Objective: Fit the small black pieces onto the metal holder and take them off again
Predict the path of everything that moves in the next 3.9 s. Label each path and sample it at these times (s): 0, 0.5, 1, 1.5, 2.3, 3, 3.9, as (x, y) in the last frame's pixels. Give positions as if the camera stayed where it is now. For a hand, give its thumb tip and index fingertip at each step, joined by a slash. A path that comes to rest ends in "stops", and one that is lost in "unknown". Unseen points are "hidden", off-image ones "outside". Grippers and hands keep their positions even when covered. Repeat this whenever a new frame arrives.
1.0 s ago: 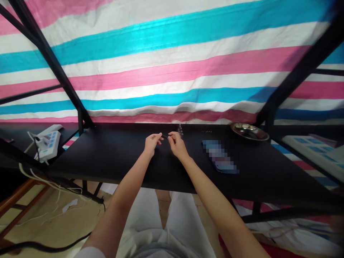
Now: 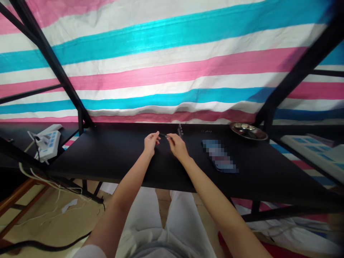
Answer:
small black cap with thin wand: (160, 135) (161, 135) (160, 137) (173, 139) (172, 141) hidden (171, 138)
small clear tube: (166, 136) (168, 135) (174, 142) (182, 140) (182, 142) (182, 142) (179, 141)
left hand: (159, 131)/(159, 136) (163, 133)/(162, 135) (164, 135)/(162, 136) (178, 140)/(176, 139) (175, 144)/(174, 137) (174, 142)/(174, 140) (173, 137)/(173, 136)
right hand: (169, 139)/(165, 136) (170, 139)/(166, 135) (174, 147)/(173, 146) (181, 143)/(181, 142) (181, 145)/(183, 143) (181, 144)/(182, 143) (179, 143)/(179, 142)

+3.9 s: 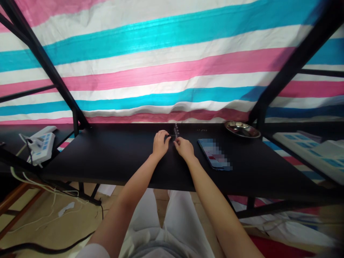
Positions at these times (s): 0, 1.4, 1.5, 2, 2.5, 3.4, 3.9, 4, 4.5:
small black cap with thin wand: (167, 138) (168, 140) (168, 140) (169, 139) (137, 132) (133, 135) stops
small clear tube: (175, 140) (174, 140) (174, 140) (172, 138) (138, 131) (136, 136) (134, 140) stops
left hand: (169, 137)/(169, 136) (172, 139)/(172, 138) (172, 139)/(172, 139) (173, 141)/(171, 140) (140, 134)/(139, 136) (139, 134)/(132, 129) (170, 143)/(174, 133) (170, 141)/(174, 134) (161, 138)/(159, 138)

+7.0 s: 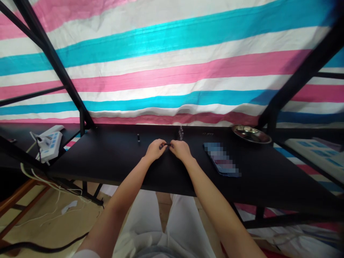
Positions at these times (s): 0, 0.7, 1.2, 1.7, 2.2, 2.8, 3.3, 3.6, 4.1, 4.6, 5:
small black cap with thin wand: (162, 145) (163, 146) (144, 134) (143, 136) (142, 136) (143, 137) (145, 142) (147, 147) stops
small black cap with thin wand: hidden hidden hidden hidden hidden hidden hidden hidden (169, 137) (158, 140) (157, 139)
small clear tube: (169, 145) (168, 147) (145, 138) (143, 140) (142, 141) (143, 141) (147, 142) (150, 143) stops
left hand: (166, 146)/(166, 144) (165, 147)/(166, 146) (142, 133)/(144, 132) (141, 135)/(142, 134) (140, 135)/(142, 134) (141, 137)/(142, 135) (166, 139)/(171, 130) (175, 141)/(179, 131) (170, 138)/(170, 137) (160, 140)/(160, 139) (159, 139)/(159, 137)
right hand: (171, 146)/(171, 147) (169, 148)/(170, 149) (167, 145)/(166, 145) (167, 145)/(166, 146) (167, 145)/(165, 146) (168, 143)/(169, 145) (179, 144)/(180, 144) (180, 145)/(181, 141) (178, 144)/(179, 138) (176, 143)/(177, 138) (174, 140)/(171, 138)

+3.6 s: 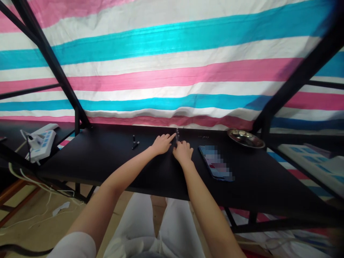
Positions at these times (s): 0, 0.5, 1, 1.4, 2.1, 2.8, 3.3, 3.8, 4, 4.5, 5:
small black cap with thin wand: hidden (164, 139) (153, 142) (152, 141) (154, 140) (159, 139) (142, 138) (140, 139) stops
small clear tube: hidden hidden hidden (167, 138) (167, 139) (165, 140) (143, 142) (140, 142) stops
left hand: (171, 144)/(175, 134) (166, 141)/(166, 140) (156, 142)/(156, 141) (155, 141)/(155, 140) (157, 140)/(156, 139) (160, 140)/(161, 139) (141, 136)/(144, 136) (138, 136)/(141, 136) stops
right hand: (175, 147)/(177, 144) (173, 147)/(175, 141) (172, 145)/(173, 141) (170, 142)/(167, 140) (171, 138)/(172, 139) (167, 140)/(167, 140) (164, 143)/(164, 142) stops

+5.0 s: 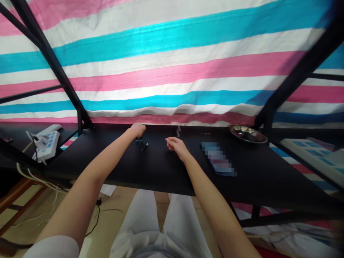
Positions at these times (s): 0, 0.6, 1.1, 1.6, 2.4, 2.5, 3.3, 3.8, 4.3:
small black cap with thin wand: hidden hidden hidden (162, 136) (155, 138) (155, 138) (159, 140) stops
left hand: (140, 136)/(143, 135) (164, 136)/(168, 127) (174, 137)/(176, 131) (165, 137)/(165, 135) (158, 137)/(158, 137) (158, 137)/(157, 136) (163, 140)/(161, 139) (164, 141)/(162, 140) (163, 140)/(165, 138)
right hand: (166, 140)/(166, 140) (176, 142)/(177, 136) (173, 141)/(177, 136) (173, 140)/(176, 135) (173, 136)/(174, 136) (173, 136)/(173, 136) (169, 137)/(170, 139) stops

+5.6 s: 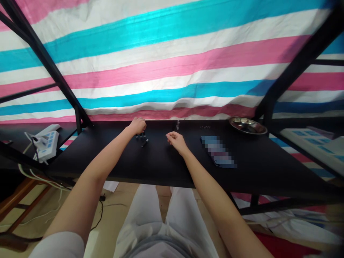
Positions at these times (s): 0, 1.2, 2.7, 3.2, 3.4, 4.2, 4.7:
left hand: (143, 131)/(144, 131) (166, 131)/(170, 122) (164, 134)/(164, 133) (161, 133)/(161, 132) (160, 133)/(159, 131) (159, 132)/(159, 131) (164, 135)/(163, 134)
right hand: (166, 135)/(167, 137) (175, 138)/(177, 132) (171, 133)/(176, 128) (171, 135)/(174, 130) (171, 137)/(170, 133) (174, 128)/(174, 130) (170, 131)/(171, 133)

